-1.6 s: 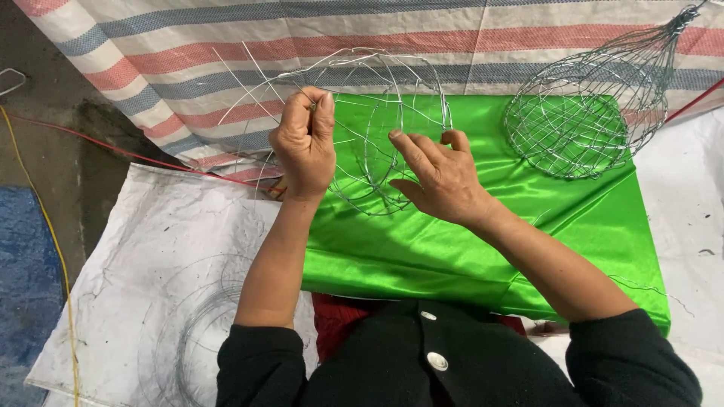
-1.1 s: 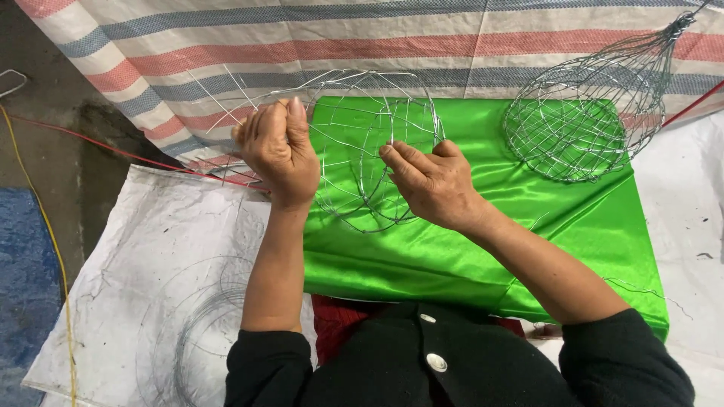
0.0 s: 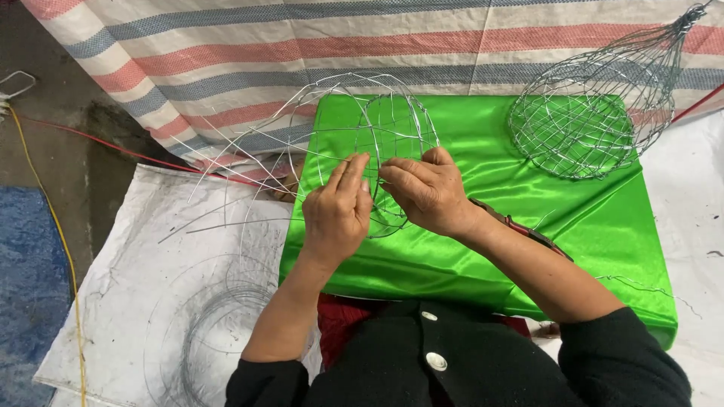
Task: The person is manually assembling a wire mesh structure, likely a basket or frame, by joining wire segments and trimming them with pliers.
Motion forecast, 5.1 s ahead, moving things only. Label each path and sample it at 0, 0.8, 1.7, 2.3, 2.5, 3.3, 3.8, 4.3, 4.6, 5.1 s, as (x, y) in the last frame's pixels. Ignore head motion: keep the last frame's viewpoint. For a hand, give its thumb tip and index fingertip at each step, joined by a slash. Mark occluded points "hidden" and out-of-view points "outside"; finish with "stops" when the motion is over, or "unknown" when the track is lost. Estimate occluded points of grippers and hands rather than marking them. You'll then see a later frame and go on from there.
unfinished wire basket frame: (360, 145) (362, 145) (367, 144) (372, 141) (375, 141) (376, 144) (379, 143) (387, 139) stops
left hand: (364, 182)/(367, 153) (366, 171)/(361, 159) (315, 130)/(342, 143) (296, 112)/(312, 127) (299, 108)/(313, 123) (292, 128)/(310, 135) (379, 179)/(384, 175) (373, 144)/(378, 142) (371, 130)/(374, 139) (371, 120)/(380, 130)
right hand: (383, 181)/(377, 172) (387, 178)/(380, 173) (394, 177)/(386, 171) (397, 179)/(390, 171) (401, 179)/(391, 165) (407, 182)/(391, 163) (407, 174)/(407, 162) (408, 169)/(405, 157) (402, 176)/(394, 165) (415, 175)/(411, 163)

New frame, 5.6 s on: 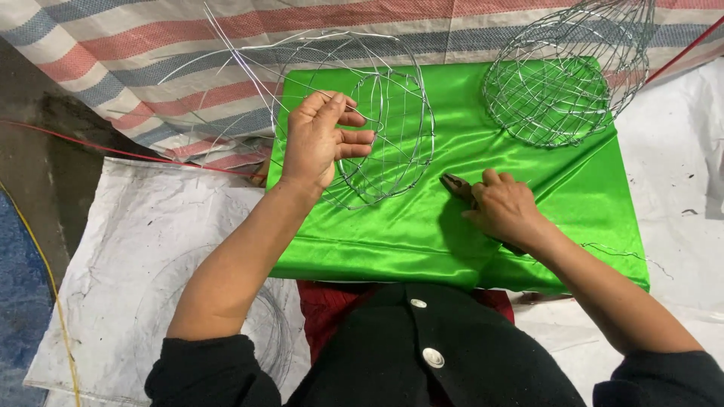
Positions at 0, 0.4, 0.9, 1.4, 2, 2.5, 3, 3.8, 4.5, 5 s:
unfinished wire basket frame: (362, 113) (362, 115) (358, 117) (354, 118) (352, 118) (351, 119) (348, 119) (349, 120) (350, 118) (353, 114)
red and black pliers: (482, 208) (490, 203) (515, 179) (441, 206) (421, 195) (419, 197) (418, 199) (422, 200) (413, 198) (408, 196)
left hand: (336, 94)/(349, 103) (337, 98)/(351, 105) (336, 99)/(352, 109) (332, 100)/(349, 107) (332, 101)/(349, 108) (329, 102)/(347, 108) (326, 102)/(344, 108) (328, 106)/(346, 113) (321, 106)/(340, 113) (321, 102)/(339, 108)
right hand: (469, 217)/(480, 199) (482, 214)/(490, 209) (517, 167)/(506, 180) (439, 232)/(440, 215) (411, 217)/(416, 203) (406, 216)/(413, 205) (407, 219)/(414, 207) (414, 209)/(421, 203) (406, 208)/(412, 203) (400, 209)/(409, 206)

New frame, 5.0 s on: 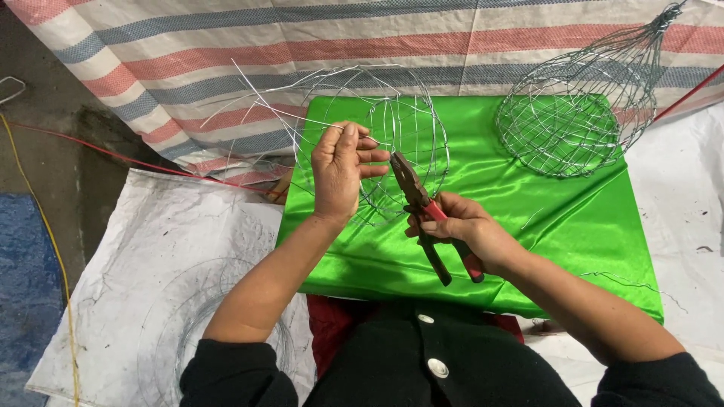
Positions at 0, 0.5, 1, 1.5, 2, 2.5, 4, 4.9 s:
unfinished wire basket frame: (376, 138) (379, 140) (378, 139) (378, 140) (380, 139) (382, 135) (438, 169) (440, 176)
red and black pliers: (428, 214) (436, 214) (435, 211) (433, 212) (429, 216) (465, 212) (487, 274) (493, 285)
left hand: (347, 126)/(363, 132) (349, 125)/(365, 131) (350, 125)/(366, 131) (349, 126)/(366, 133) (345, 125)/(363, 136) (350, 121)/(371, 133) (442, 187)/(444, 204) (469, 207)/(464, 210)
right hand: (418, 227)/(426, 224) (427, 225)/(436, 222) (427, 221)/(433, 219) (425, 220)/(429, 218) (421, 225)/(428, 226) (464, 218)/(463, 221) (507, 268)/(489, 278) (508, 278)/(501, 287)

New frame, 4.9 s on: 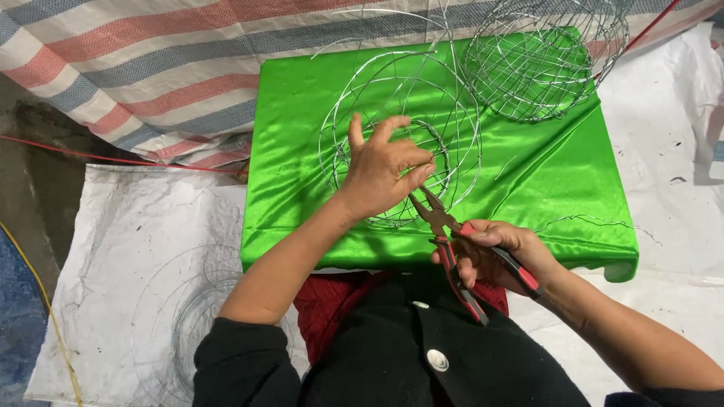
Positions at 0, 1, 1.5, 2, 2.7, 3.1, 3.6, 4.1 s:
unfinished wire basket frame: (398, 136) (368, 106) (334, 93) (325, 94) (324, 85) stops
red and black pliers: (462, 244) (439, 174) (407, 142) (400, 134) (398, 116) (390, 111) stops
left hand: (432, 165)/(428, 170) (340, 113)/(343, 116) (297, 98)/(290, 88) (292, 93)/(270, 81) (296, 68)/(275, 58) (291, 67)/(270, 55) (289, 71)/(271, 60) (294, 68)/(266, 60)
right hand: (477, 236)/(470, 245) (427, 196)/(441, 195) (397, 157)/(410, 163) (390, 149)/(402, 157) (390, 127)/(399, 138) (379, 122)/(389, 128) (383, 120)/(392, 125) (384, 130)/(386, 117)

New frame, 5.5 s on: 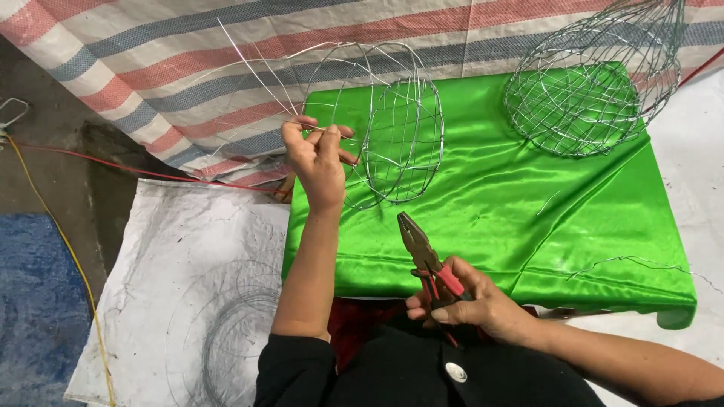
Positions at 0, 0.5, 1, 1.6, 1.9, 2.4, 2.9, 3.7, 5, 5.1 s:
unfinished wire basket frame: (374, 122) (375, 124) (376, 127) (377, 128) (378, 128) (385, 131) stops
red and black pliers: (437, 278) (426, 236) (415, 223) (417, 219) (421, 220) (421, 227) (420, 227) (422, 224) (428, 230) (429, 231)
left hand: (329, 127)/(317, 127) (335, 140)/(318, 134) (338, 143)/(323, 138) (344, 143)/(328, 137) (346, 141)/(333, 135) (349, 138)/(346, 137) (347, 137)/(338, 132) (351, 138)/(343, 132) (358, 138)/(354, 133) (359, 137)/(355, 133)
right hand: (436, 316)/(430, 285) (429, 277)/(419, 254) (414, 259)/(408, 239) (414, 251)/(410, 234) (413, 249)/(413, 235) (416, 252)/(415, 238) (416, 255)/(413, 237) (419, 253)/(416, 237) (424, 250)/(425, 244) (427, 249)/(427, 245)

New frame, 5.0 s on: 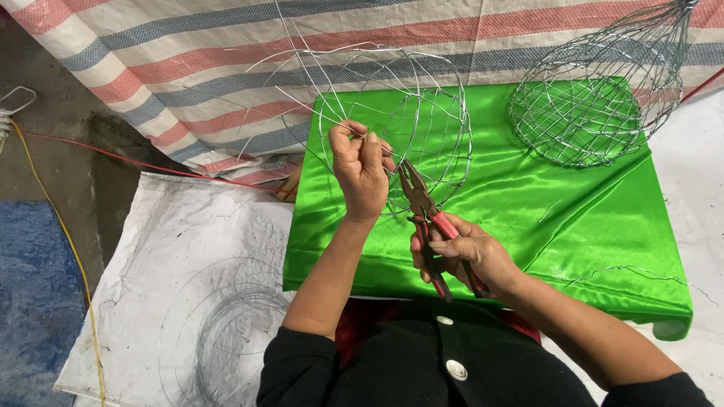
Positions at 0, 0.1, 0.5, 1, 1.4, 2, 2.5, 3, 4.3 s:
unfinished wire basket frame: (397, 129) (397, 130) (400, 129) (401, 131) (403, 130) (401, 131) (394, 131) (433, 164) (431, 170)
red and black pliers: (434, 227) (435, 228) (443, 231) (464, 238) (452, 234) (444, 231) (482, 249) (509, 247) (519, 250)
left hand: (368, 136)/(364, 131) (369, 135)/(366, 131) (379, 135)/(377, 130) (382, 134)/(381, 130) (385, 135)/(383, 133) (383, 136)/(380, 135) (370, 119)/(367, 116) (420, 160)/(425, 153) (421, 217)/(409, 200)
right hand: (430, 246)/(430, 241) (433, 246)/(432, 242) (449, 245)/(446, 244) (481, 253)/(475, 251) (456, 260)/(449, 248) (435, 246)/(433, 240) (478, 271)/(482, 264) (495, 269)/(511, 257) (435, 219)/(446, 203)

